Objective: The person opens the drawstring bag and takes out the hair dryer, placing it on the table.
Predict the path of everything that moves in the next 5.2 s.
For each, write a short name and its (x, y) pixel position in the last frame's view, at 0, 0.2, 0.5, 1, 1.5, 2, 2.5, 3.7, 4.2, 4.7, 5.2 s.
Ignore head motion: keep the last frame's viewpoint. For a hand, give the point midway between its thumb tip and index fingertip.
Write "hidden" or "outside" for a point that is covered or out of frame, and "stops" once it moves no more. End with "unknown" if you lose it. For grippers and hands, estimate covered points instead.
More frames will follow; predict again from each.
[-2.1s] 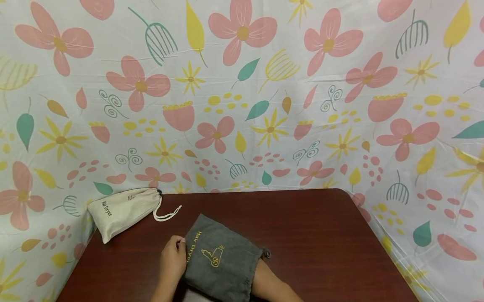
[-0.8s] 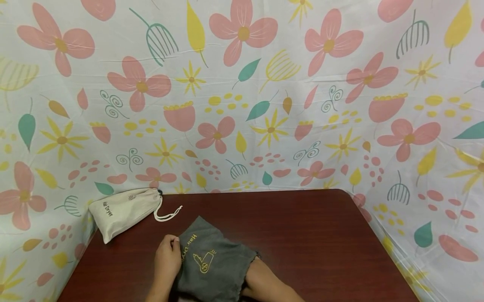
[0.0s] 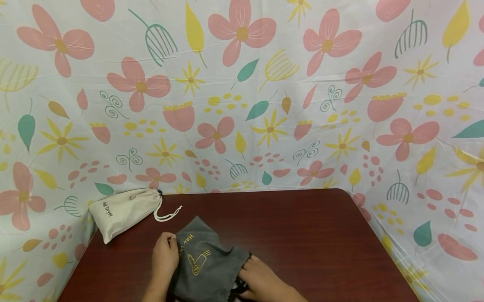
dark gray drawstring bag: (207, 263) (206, 264) (205, 266) (204, 266) (205, 267) (205, 264) (204, 264) (199, 262) (197, 261) stops
left hand: (181, 237) (180, 237) (180, 235) (189, 232) (198, 229) (190, 223) (187, 223) (176, 225) (171, 225) (167, 226) (165, 227)

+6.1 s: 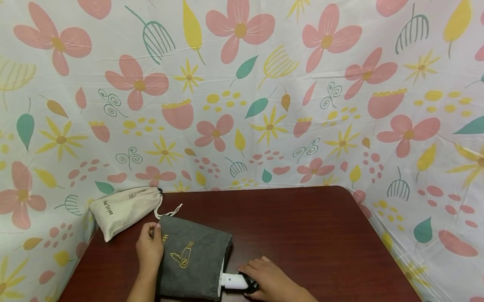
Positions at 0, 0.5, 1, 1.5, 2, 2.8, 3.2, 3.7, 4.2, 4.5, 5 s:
dark gray drawstring bag: (193, 258) (192, 257) (191, 257) (191, 257) (190, 257) (190, 255) (189, 255) (189, 255) (188, 254) (188, 253) (192, 245)
white hair dryer with black cord: (227, 280) (226, 281) (225, 278) (225, 277) (226, 272) (226, 266) (226, 264) (227, 263) (226, 262) (227, 261) (231, 254)
left hand: (165, 225) (167, 222) (165, 224) (163, 226) (161, 227) (159, 226) (157, 227) (155, 228) (154, 228) (154, 228) (162, 231)
right hand: (248, 283) (248, 285) (249, 285) (249, 284) (251, 281) (252, 278) (253, 278) (253, 277) (253, 276) (254, 275) (257, 268)

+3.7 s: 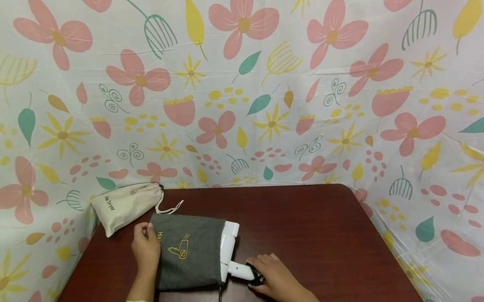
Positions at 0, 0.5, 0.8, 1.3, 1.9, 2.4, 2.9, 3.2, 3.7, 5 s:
dark gray drawstring bag: (190, 252) (189, 251) (190, 249) (193, 242) (196, 234) (193, 232) (191, 231) (190, 230) (186, 232) (172, 243)
white hair dryer with black cord: (228, 260) (228, 259) (228, 258) (232, 251) (235, 245) (234, 245) (234, 244) (234, 244) (232, 247) (230, 252)
left hand: (157, 225) (155, 225) (156, 224) (164, 227) (166, 233) (160, 228) (157, 224) (156, 223) (154, 222) (146, 230)
right hand: (254, 274) (254, 273) (255, 272) (258, 265) (258, 261) (259, 261) (259, 260) (259, 260) (259, 263) (261, 269)

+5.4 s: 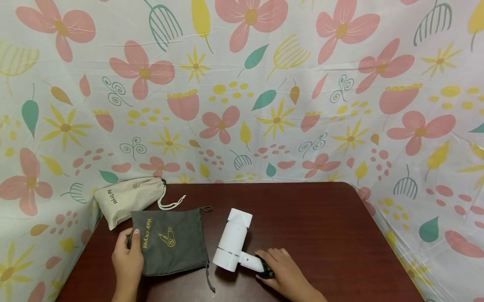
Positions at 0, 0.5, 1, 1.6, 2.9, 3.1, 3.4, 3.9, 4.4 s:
dark gray drawstring bag: (172, 242) (169, 243) (164, 245) (157, 247) (148, 252) (148, 252) (148, 252) (148, 252) (143, 256)
white hair dryer with black cord: (234, 245) (240, 238) (248, 231) (254, 225) (265, 219) (266, 219) (269, 217) (273, 214) (279, 211)
left hand: (145, 228) (140, 232) (130, 235) (121, 237) (122, 245) (134, 242) (154, 241) (159, 243) (158, 246)
right hand: (264, 265) (267, 261) (272, 255) (277, 250) (285, 246) (285, 245) (288, 243) (292, 239) (295, 236)

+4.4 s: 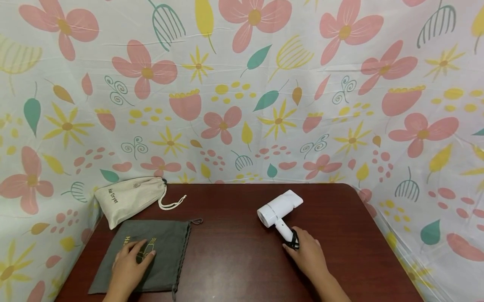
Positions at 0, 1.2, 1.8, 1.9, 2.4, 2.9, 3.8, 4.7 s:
dark gray drawstring bag: (143, 256) (130, 261) (124, 262) (123, 262) (119, 262) stops
white hair dryer with black cord: (280, 212) (288, 204) (292, 199) (292, 199) (294, 197) (295, 195) (294, 190) (294, 189)
left hand: (159, 246) (145, 250) (139, 250) (138, 250) (134, 250) stops
right hand: (296, 237) (302, 228) (303, 221) (304, 220) (305, 217) (303, 215) (299, 208) (299, 206)

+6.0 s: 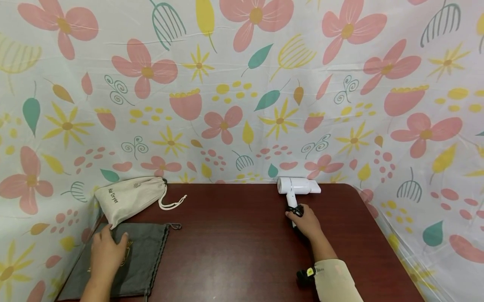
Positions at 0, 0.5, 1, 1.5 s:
left hand: (125, 230) (124, 219) (119, 213) (119, 210)

